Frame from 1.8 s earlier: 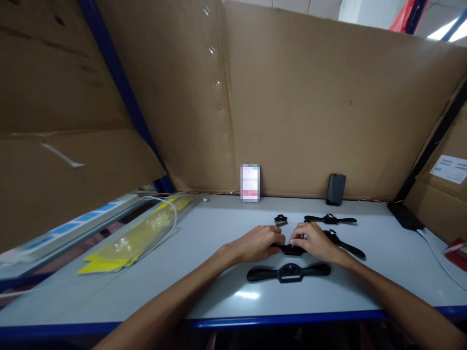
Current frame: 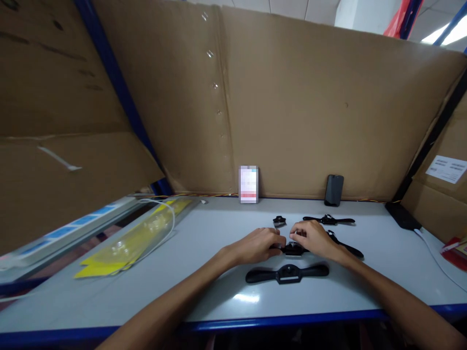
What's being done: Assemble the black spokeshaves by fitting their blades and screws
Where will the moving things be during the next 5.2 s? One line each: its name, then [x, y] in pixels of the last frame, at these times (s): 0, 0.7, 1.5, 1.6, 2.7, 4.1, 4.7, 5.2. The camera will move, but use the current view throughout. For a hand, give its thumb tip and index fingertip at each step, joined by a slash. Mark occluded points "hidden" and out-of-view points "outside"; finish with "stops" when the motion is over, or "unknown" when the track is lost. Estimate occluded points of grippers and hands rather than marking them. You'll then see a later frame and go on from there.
right hand: [291, 236]/[290, 239] [291, 240]/[293, 250] [292, 241]/[295, 251] [291, 241]/[294, 251] [293, 235]/[300, 246] [290, 238]/[294, 247] [289, 240]/[295, 251] [289, 243]/[290, 241]

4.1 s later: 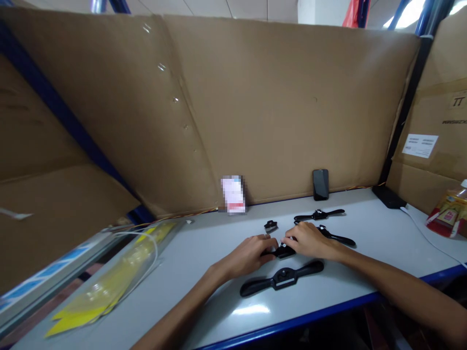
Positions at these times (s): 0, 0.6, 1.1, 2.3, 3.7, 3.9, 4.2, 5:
black spokeshave: [283, 251] [283, 252] [282, 252] [278, 252] [222, 229] stops
small black blade cap: [271, 225] [271, 225] [271, 225] [271, 225] [271, 225] [272, 224] [278, 228] [284, 232]
slotted steel blade: [271, 229] [271, 229] [271, 229] [271, 229] [271, 229] [274, 231] [278, 235] [289, 243]
left hand: [272, 256]/[274, 255] [272, 256]/[273, 256] [271, 256]/[273, 255] [269, 256]/[272, 254] [253, 231]/[259, 221] [266, 239]/[272, 226] [270, 246]/[282, 235] [273, 278]/[265, 271]
right hand: [282, 240]/[288, 247] [281, 243]/[289, 252] [283, 245]/[283, 243] [284, 246]/[282, 241] [300, 229]/[299, 232] [300, 228]/[299, 233] [299, 230]/[296, 233] [290, 249]/[294, 240]

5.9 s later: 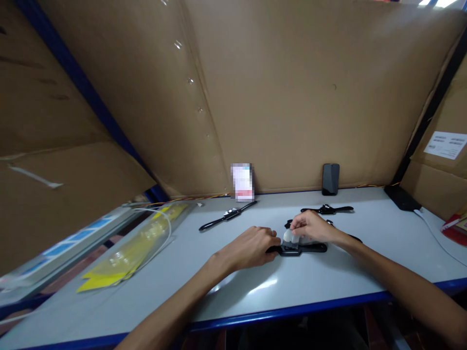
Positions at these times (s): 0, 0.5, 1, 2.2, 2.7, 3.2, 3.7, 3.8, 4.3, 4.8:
small black blade cap: [289, 224] [289, 224] [289, 224] [291, 242] [291, 247] stops
slotted steel blade: [291, 237] [292, 246] [291, 247] [292, 248] hidden hidden hidden hidden hidden hidden
small silver thumb screw: hidden hidden hidden hidden [303, 224] [299, 232] [294, 242] stops
right hand: [293, 234]/[291, 234] [293, 241]/[291, 244] [293, 225]/[292, 230] [292, 236]/[293, 238] [304, 217]/[302, 223] [307, 223]/[303, 226] [291, 240]/[292, 242] [291, 241]/[291, 243] [291, 238]/[292, 242] [292, 236]/[294, 239]

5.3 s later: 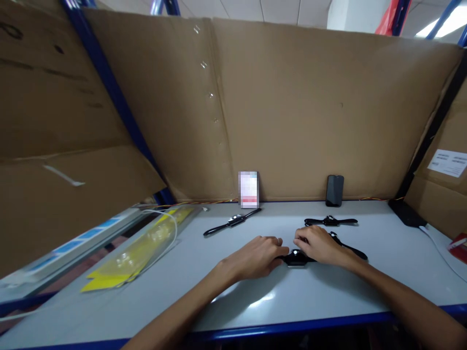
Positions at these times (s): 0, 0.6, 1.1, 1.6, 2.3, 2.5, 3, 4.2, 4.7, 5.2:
left hand: [277, 260]/[279, 263] [277, 259]/[281, 262] [277, 260]/[282, 262] [277, 259]/[281, 263] [278, 259]/[281, 262] [277, 260]/[281, 262] [278, 259]/[282, 262] [278, 258]/[284, 254] [277, 258]/[284, 257] [278, 257]/[280, 260]
right hand: [296, 240]/[297, 248] [298, 251]/[293, 255] [295, 251]/[296, 252] unknown

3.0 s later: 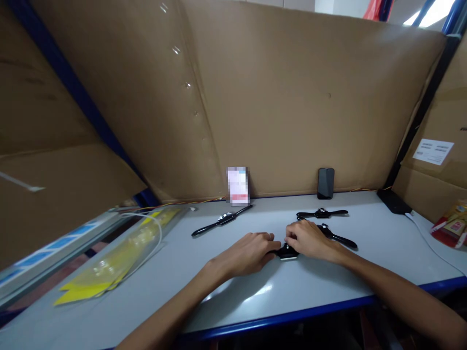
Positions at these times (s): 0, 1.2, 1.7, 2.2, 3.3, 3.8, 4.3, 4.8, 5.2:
right hand: [289, 240]/[289, 245] [301, 245]/[293, 241] [306, 249]/[301, 251] [301, 245]/[297, 246] unknown

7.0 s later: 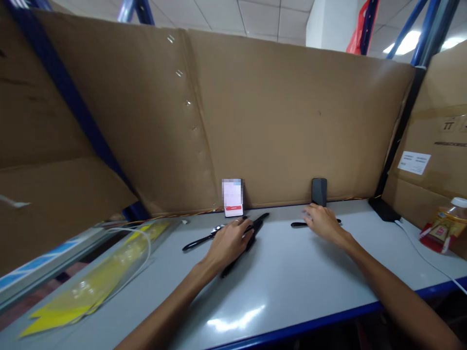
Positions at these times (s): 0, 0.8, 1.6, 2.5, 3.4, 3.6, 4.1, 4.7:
black spokeshave: [244, 248] [237, 243] hidden [240, 239] stops
black spokeshave: [315, 223] [317, 223] [314, 226] [281, 257] stops
left hand: [250, 230]/[252, 227] [253, 240]/[258, 238] unknown
right hand: [305, 218]/[303, 215] [319, 221]/[316, 220] [317, 222]/[313, 224] [288, 251]/[285, 252] [290, 252]/[285, 252] stops

